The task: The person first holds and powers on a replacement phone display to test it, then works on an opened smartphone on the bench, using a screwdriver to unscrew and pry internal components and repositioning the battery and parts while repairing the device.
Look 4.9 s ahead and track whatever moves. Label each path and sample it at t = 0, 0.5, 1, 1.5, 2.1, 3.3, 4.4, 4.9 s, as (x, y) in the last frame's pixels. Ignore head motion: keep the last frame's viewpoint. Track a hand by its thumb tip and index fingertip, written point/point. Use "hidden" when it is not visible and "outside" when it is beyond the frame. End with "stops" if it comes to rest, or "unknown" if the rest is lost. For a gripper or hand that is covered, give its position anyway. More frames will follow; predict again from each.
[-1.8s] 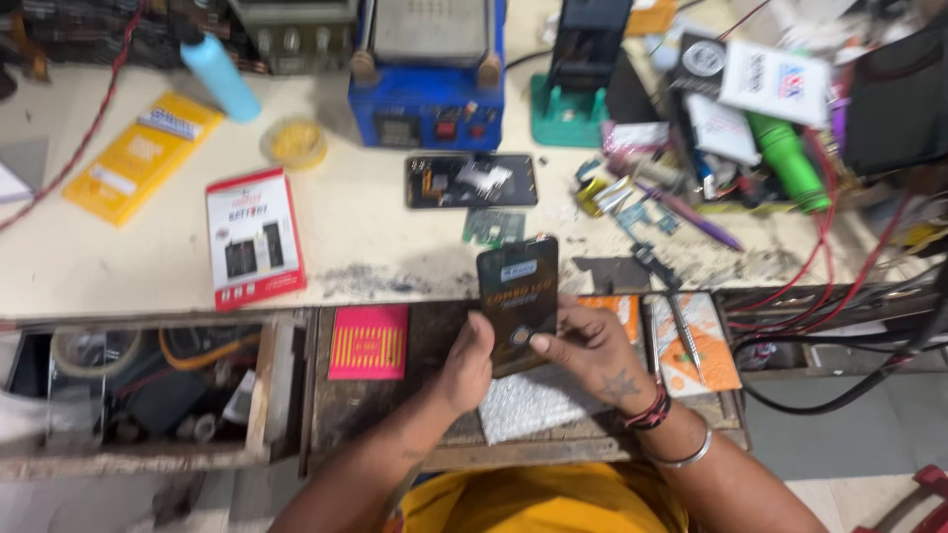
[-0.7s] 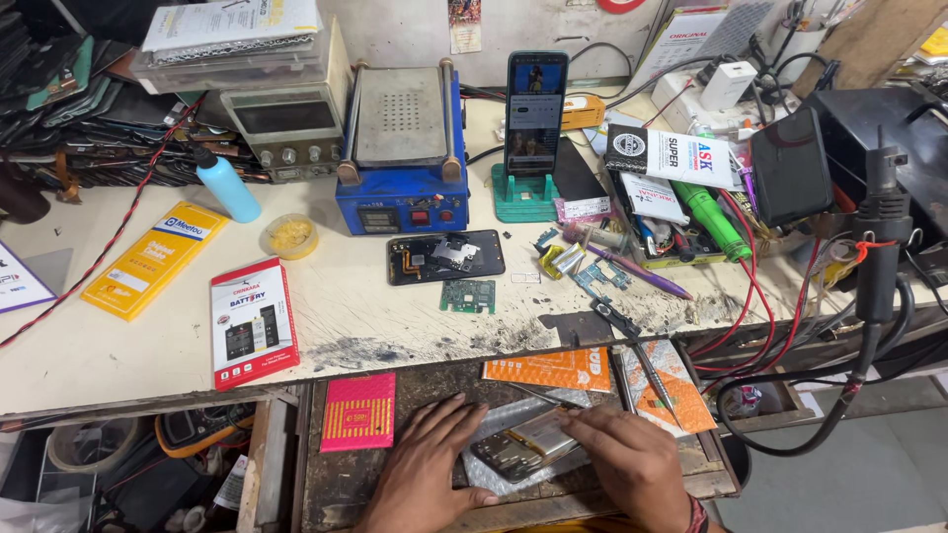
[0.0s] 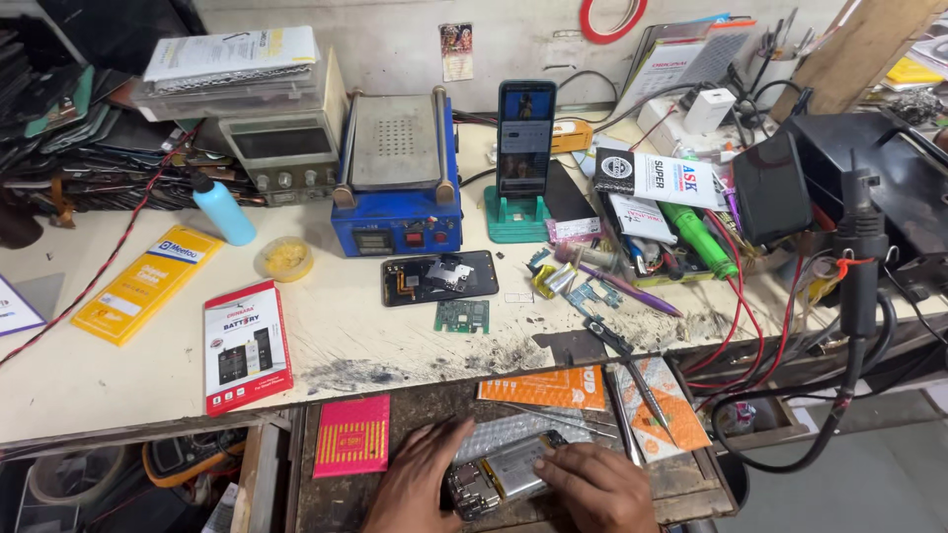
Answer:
opened smartphone with display and exposed battery: (508, 472) (529, 419) (506, 387) (485, 366) (479, 371) (492, 403) (503, 394) (505, 396)
small black speaker module: (607, 336) (607, 336) (607, 336) (607, 336) (607, 336) (613, 320) (622, 415) (600, 435)
left hand: (460, 515)/(468, 408) (493, 483)/(478, 390) (472, 442)/(463, 358) (450, 426)/(440, 345) (440, 425)/(436, 353) (456, 449)/(443, 374) (468, 437)/(460, 367) (470, 442)/(461, 369)
right hand: (560, 472)/(543, 455) (575, 434)/(560, 413) (544, 409)/(533, 377) (513, 384)/(504, 357) (521, 376)/(528, 341) (583, 323)/(582, 296) (598, 374)/(601, 350) (588, 394)/(585, 362)

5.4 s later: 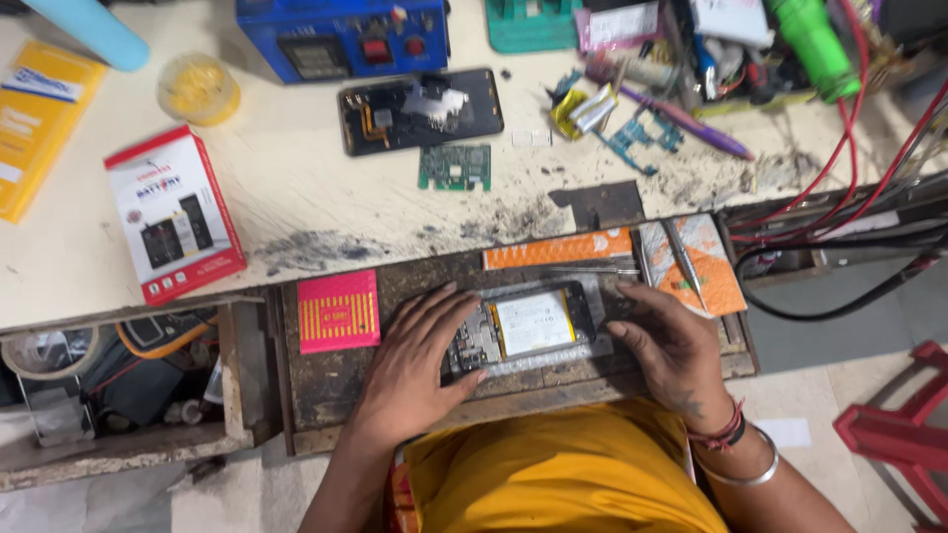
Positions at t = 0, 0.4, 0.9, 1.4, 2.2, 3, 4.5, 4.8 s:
opened smartphone with display and exposed battery: (521, 326) (523, 333) (519, 338) stops
small black speaker module: (612, 303) (596, 312) (581, 321) (575, 324) (575, 326) (566, 324) (574, 326) (575, 326)
left hand: (484, 377)/(468, 295) (482, 384)/(464, 300) (479, 391)/(465, 306) stops
right hand: (614, 326)/(624, 288) (601, 329)/(606, 288) (585, 337)/(582, 297) (579, 340)/(573, 294) (583, 344)/(568, 301) (579, 370)/(562, 321) (578, 378)/(567, 342) (591, 381)/(571, 342)

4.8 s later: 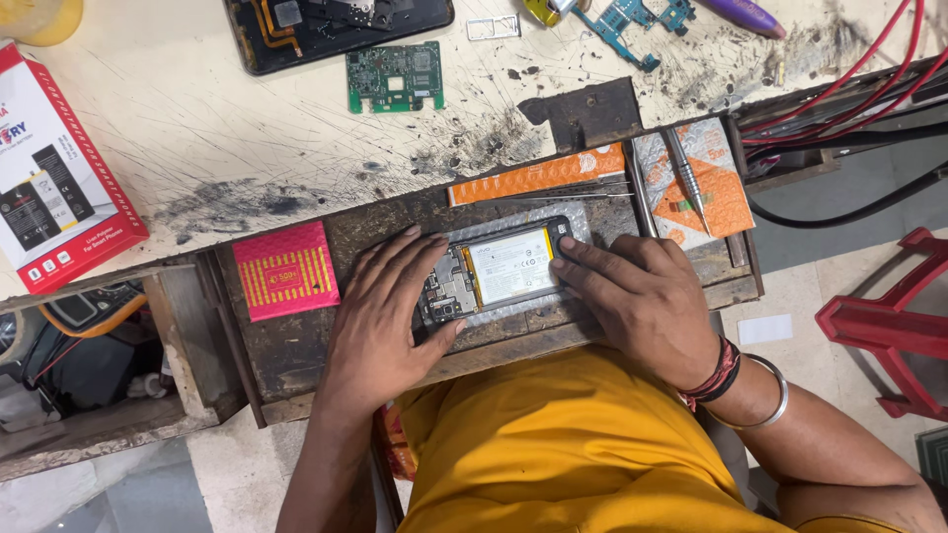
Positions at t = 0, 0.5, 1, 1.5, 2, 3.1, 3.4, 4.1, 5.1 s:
opened smartphone with display and exposed battery: (499, 271) (501, 272) (506, 270) (509, 271) (516, 272) (516, 269) (518, 268) (522, 267) (528, 267)
small black speaker module: (563, 246) (566, 249) (571, 248) (576, 252) (586, 257) stops
silver precision screwdriver: (686, 176) (686, 176) (686, 176) (686, 176) (696, 174) (720, 186) (760, 176) outside outside
black and silver motherboard cover: (353, 9) (353, 9) (353, 9) (353, 9) (353, 9) (353, 9) (353, 9) outside outside
left hand: (461, 325)/(436, 238) (464, 324)/(440, 237) (469, 321)/(440, 235) (473, 321)/(448, 235) (477, 327)/(450, 240) (480, 320)/(454, 236) (484, 317)/(456, 234) (492, 316)/(463, 232) (501, 313)/(476, 231)
right hand: (582, 304)/(559, 265) (588, 294)/(560, 263) (578, 277)/(568, 239) (582, 277)/(578, 236) (647, 233)/(649, 210) (700, 203)/(724, 189) (733, 190)/(760, 163) (422, 16)/outside outside

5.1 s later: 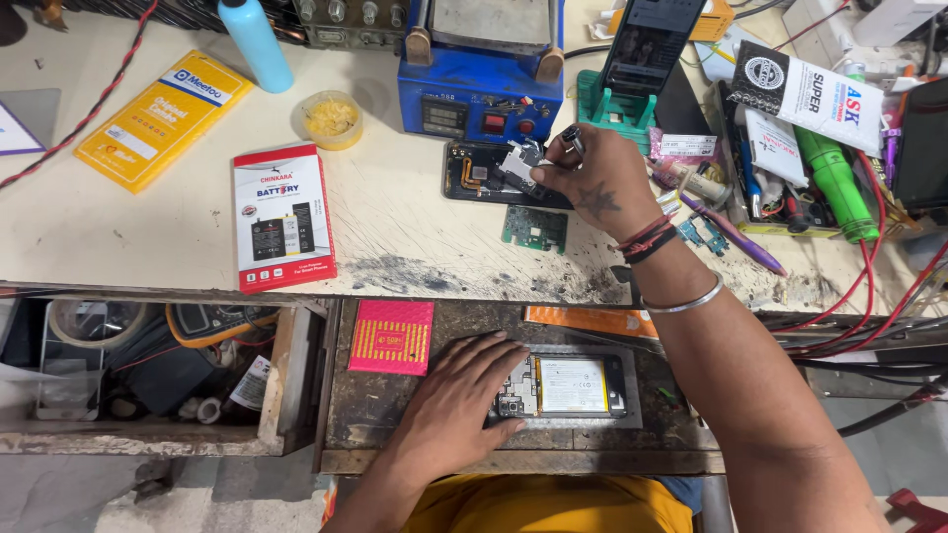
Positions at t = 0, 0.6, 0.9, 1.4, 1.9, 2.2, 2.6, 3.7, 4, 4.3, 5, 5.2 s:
silver precision screwdriver: (570, 142) (568, 158) (584, 146) (596, 135) (622, 220) (587, 345) (574, 407) (561, 408) stops
black and silver motherboard cover: (521, 166) (531, 173) (532, 155) (533, 157) (533, 235) (506, 351) (509, 376) (513, 385) stops
left hand: (521, 425)/(518, 346) (524, 425)/(519, 347) (525, 428)/(520, 349) (524, 429)/(519, 350) (520, 393)/(507, 342) (488, 368)/(486, 365) (492, 369)/(481, 390) (500, 368)/(493, 351) (509, 379)/(503, 351) (513, 390)/(505, 353) stops
right hand: (532, 178)/(555, 163) (534, 173)/(555, 160) (542, 162)/(564, 153) (549, 157)/(571, 142) (561, 237)/(579, 230) (530, 352)/(546, 346) (533, 421)/(543, 370) (533, 428)/(526, 383) (531, 429)/(520, 388) (531, 432)/(519, 389) (528, 426)/(517, 376) (527, 427)/(518, 371)

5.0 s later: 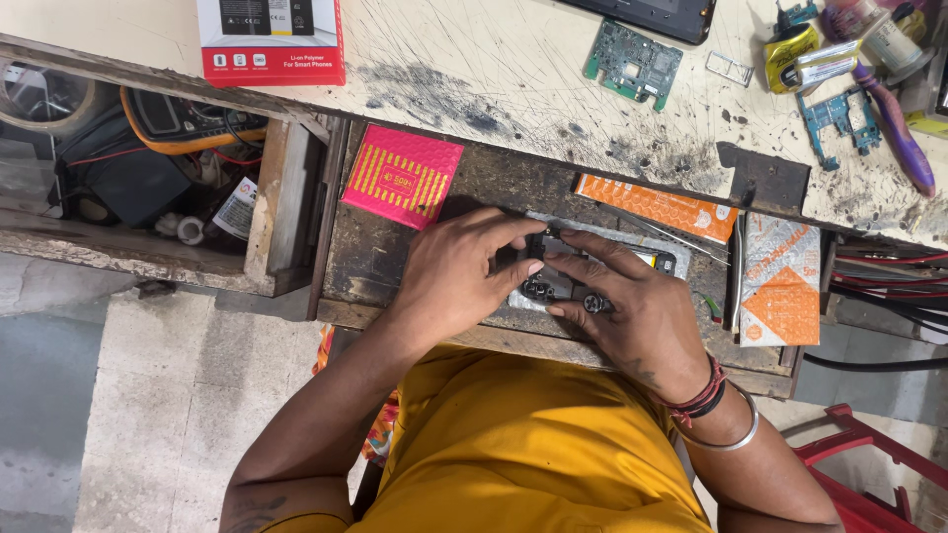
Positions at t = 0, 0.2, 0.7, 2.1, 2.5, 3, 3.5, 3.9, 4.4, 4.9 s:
opened smartphone with display and exposed battery: (595, 272) (595, 272) (596, 269) (597, 264) (604, 261) (610, 260) stops
silver precision screwdriver: (594, 303) (594, 303) (595, 302) (580, 302) (585, 301) (582, 315) (587, 309) (585, 312) (608, 314) (680, 269)
black and silver motherboard cover: (548, 265) (548, 264) (550, 264) (551, 259) (555, 256) (558, 253) stops
left hand: (537, 270)/(539, 226) (539, 268)/(541, 224) (537, 268)/(539, 224) (538, 268)/(539, 222) (546, 266)/(548, 222) (547, 262)/(552, 218) (551, 277)/(558, 216) (551, 283)/(562, 221) (553, 280)/(563, 218) (559, 280)/(561, 221)
right hand: (551, 313)/(551, 258) (549, 313)/(553, 253) (547, 311)/(560, 247) (550, 310)/(549, 267) (569, 304)/(552, 266) (574, 304)/(554, 263) (567, 305)/(556, 261) (562, 306)/(557, 257) (589, 306)/(580, 257) (701, 265)/(666, 274)

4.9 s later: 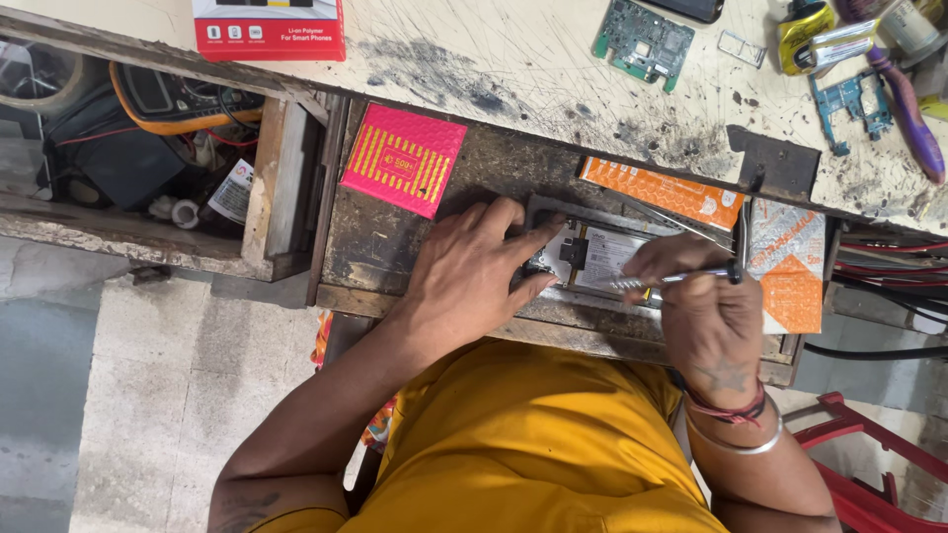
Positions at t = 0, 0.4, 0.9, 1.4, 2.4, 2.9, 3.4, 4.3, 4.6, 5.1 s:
silver precision screwdriver: (674, 277) (619, 265) (592, 269) (574, 270) (549, 269) (543, 280) (550, 283) (535, 285) hidden hidden
black and silver motherboard cover: (557, 255) (556, 251) (555, 251) (557, 250) (558, 245) (560, 248) (560, 249) (562, 235) (566, 242) (550, 231)
left hand: (553, 284)/(555, 225) (549, 284)/(554, 226) (548, 284)/(557, 222) (548, 285)/(560, 223) (539, 291)/(559, 222) (543, 290)/(563, 226) (545, 289)/(562, 225) (540, 294)/(561, 230) (534, 291)/(565, 231) (513, 291)/(521, 235)
right hand: (694, 273)/(659, 281) (605, 275)/(660, 236) (575, 278)/(624, 243) (574, 277)/(604, 250) (560, 281)/(558, 256) (577, 295)/(548, 281) (570, 294)/(561, 283) (552, 299)/(552, 271) (562, 300)/(547, 291) (529, 303)/(518, 269)

